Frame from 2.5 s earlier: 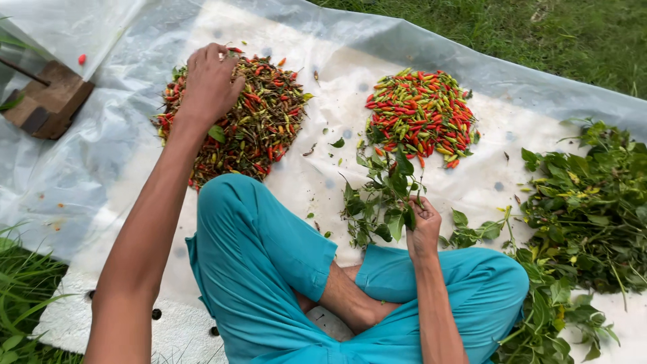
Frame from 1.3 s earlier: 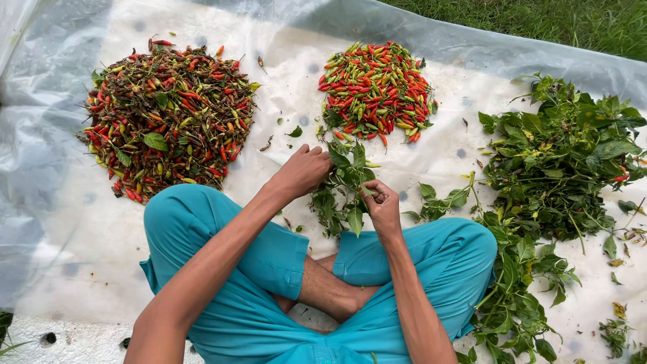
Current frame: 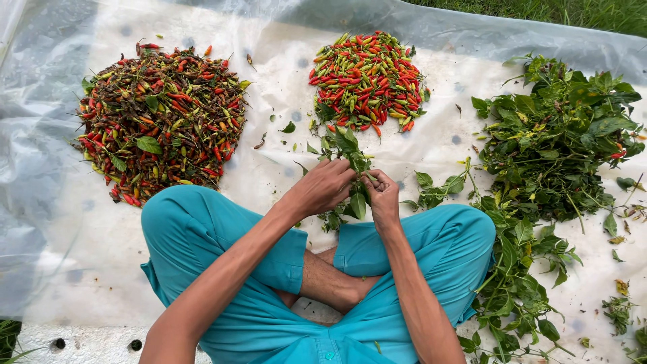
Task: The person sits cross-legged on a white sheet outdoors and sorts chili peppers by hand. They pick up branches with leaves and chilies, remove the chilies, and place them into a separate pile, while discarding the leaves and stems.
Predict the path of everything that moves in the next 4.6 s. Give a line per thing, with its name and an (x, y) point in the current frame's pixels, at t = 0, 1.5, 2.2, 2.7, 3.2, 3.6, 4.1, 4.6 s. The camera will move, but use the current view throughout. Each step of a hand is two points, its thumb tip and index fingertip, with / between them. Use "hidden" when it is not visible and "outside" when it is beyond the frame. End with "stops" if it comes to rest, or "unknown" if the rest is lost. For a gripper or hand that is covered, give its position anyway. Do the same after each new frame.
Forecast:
left hand: (349, 187)/(349, 180) (327, 157)/(337, 163) (331, 176)/(333, 171) (338, 177)/(329, 179) (307, 138)/(311, 139) (300, 145)/(311, 140) (312, 137)/(312, 141) (330, 160)/(327, 157)
right hand: (362, 175)/(360, 173) (367, 173)/(365, 173) (363, 178)/(359, 175) (353, 179)/(350, 178) (379, 173)/(377, 170) (374, 178)/(373, 172) (380, 178)/(372, 171) (374, 179)/(372, 175)

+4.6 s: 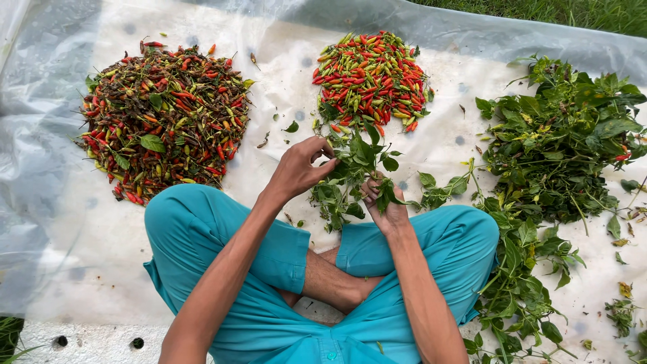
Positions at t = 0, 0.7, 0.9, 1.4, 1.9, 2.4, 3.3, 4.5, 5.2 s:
large leafy chili branch: (364, 162) (351, 171) (349, 165) (354, 155) (348, 158) (330, 170) (359, 165) (575, 207) (538, 268)
small leafy chili sprig: (334, 201) (334, 201) (334, 201) (334, 201) (334, 201) (334, 201) (334, 201) (364, 189) (362, 186)
left hand: (335, 161)/(332, 158) (320, 155)/(326, 163) (314, 151)/(325, 142) (312, 142)/(323, 136) (336, 167)/(327, 170) (303, 140)/(302, 141) (152, 87)/(154, 67) (333, 201)/(336, 193) (342, 178)/(345, 182)
right hand: (377, 181)/(376, 176) (364, 180)/(363, 178) (367, 181)/(366, 178) (364, 176)/(362, 176) (358, 180)/(353, 179) (354, 179)/(351, 181) (380, 179)/(382, 170) (548, 240)/(545, 230) (526, 287)/(536, 275)

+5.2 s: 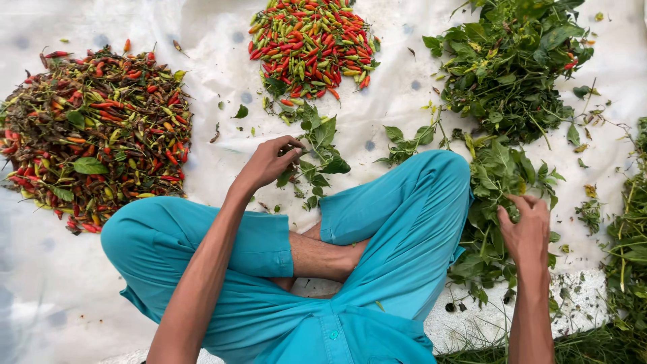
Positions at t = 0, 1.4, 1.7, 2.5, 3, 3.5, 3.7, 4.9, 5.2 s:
small leafy chili sprig: (317, 152) (332, 147) (325, 149) (324, 139) (308, 143) (301, 152) (307, 147) (296, 170) (295, 176)
left hand: (299, 149)/(304, 153) (299, 139)/(308, 139) (305, 147)/(306, 144) (278, 134)/(292, 114) (292, 143)/(289, 140) (287, 173)/(284, 166) (289, 165)/(293, 159) (297, 140)/(299, 153) (297, 149)/(297, 160)
right hand: (501, 209)/(507, 196) (351, 150)/(354, 154) (333, 157)/(346, 154) (326, 158)/(330, 157) (324, 166)/(325, 162) (324, 169)/(322, 164) (322, 160)/(323, 162) (307, 176)/(310, 185) (310, 180)/(316, 184)

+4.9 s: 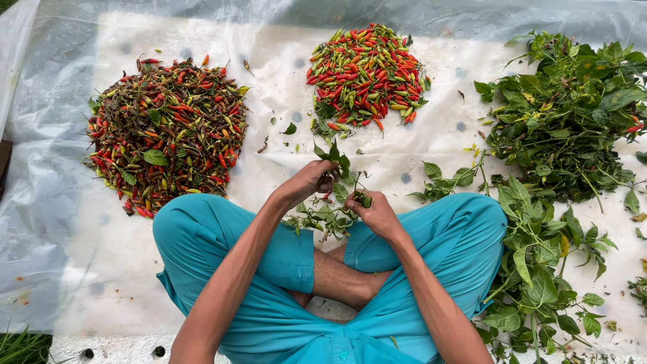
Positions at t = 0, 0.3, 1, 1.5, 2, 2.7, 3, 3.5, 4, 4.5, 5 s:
small leafy chili sprig: (336, 190) (333, 195) (346, 191) (355, 172) (344, 170) (343, 170) (346, 176) (369, 164) (367, 168) (362, 168) (360, 170)
left hand: (340, 162)/(339, 174) (338, 170)/(336, 181) (333, 173)/(332, 175) (324, 157)/(331, 161) (366, 189)/(363, 189) (342, 177)/(350, 179) (337, 175)/(356, 171) (307, 152)/(312, 152) (343, 167)/(345, 180) (346, 184)/(343, 186) (337, 182)/(345, 178)
right hand: (343, 198)/(345, 207) (345, 202)/(350, 206) (357, 187)/(360, 195) (366, 183)/(364, 184) (358, 191)/(352, 200) (360, 186)/(353, 187) (361, 186)/(351, 186) (389, 174)/(382, 169) (382, 176)/(373, 170) (377, 178)/(366, 174) (375, 180)/(363, 178)

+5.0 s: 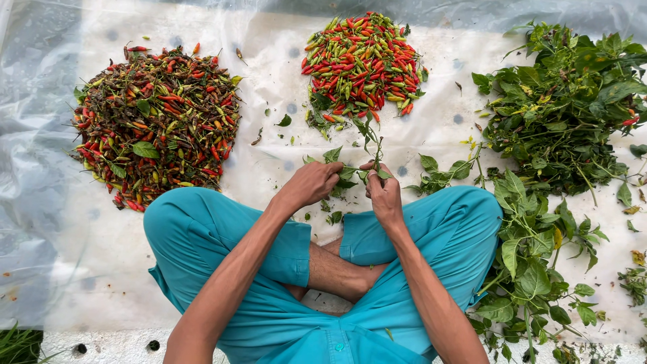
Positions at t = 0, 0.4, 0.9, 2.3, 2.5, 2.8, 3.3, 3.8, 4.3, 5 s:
left hand: (333, 174)/(341, 171) (332, 167)/(339, 178) (340, 162)/(340, 171) (336, 172)/(347, 165) (330, 158)/(337, 164) (347, 171)/(346, 166) (343, 177)/(341, 169) (343, 174)/(341, 174) (336, 171)/(341, 172) (124, 73)/(130, 71)
right hand: (371, 172)/(359, 170) (372, 170)/(363, 167) (377, 169)/(369, 162) (377, 170)/(368, 163) (380, 169)/(373, 161) (378, 169)/(371, 161) (375, 171)/(367, 164) (374, 171)/(364, 166) (372, 173)/(360, 172) (376, 169)/(371, 166)

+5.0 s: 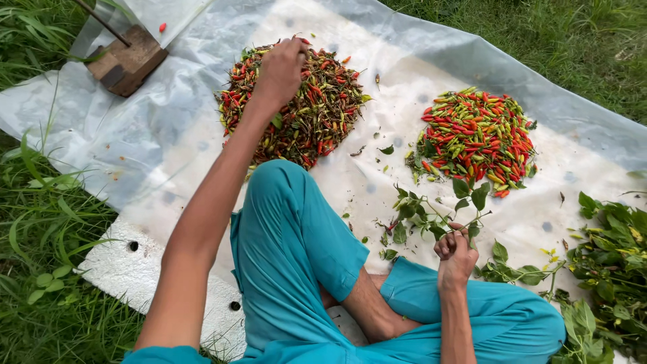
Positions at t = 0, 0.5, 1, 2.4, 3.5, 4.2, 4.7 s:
small leafy chili sprig: (441, 210) (445, 207) (447, 208) (447, 206) (445, 207) (466, 211) (455, 206)
left hand: (301, 56)/(305, 57) (383, 145)/(379, 148) (422, 197)/(413, 199) (435, 198)/(433, 198) (428, 195)/(430, 202) (368, 137)/(382, 128) (301, 75)/(299, 46)
right hand: (455, 232)/(451, 227) (458, 233)/(455, 224) (457, 232)/(454, 223) (455, 231)/(452, 222) (451, 230)/(447, 223) (469, 234)/(472, 238) (459, 230)/(464, 235)

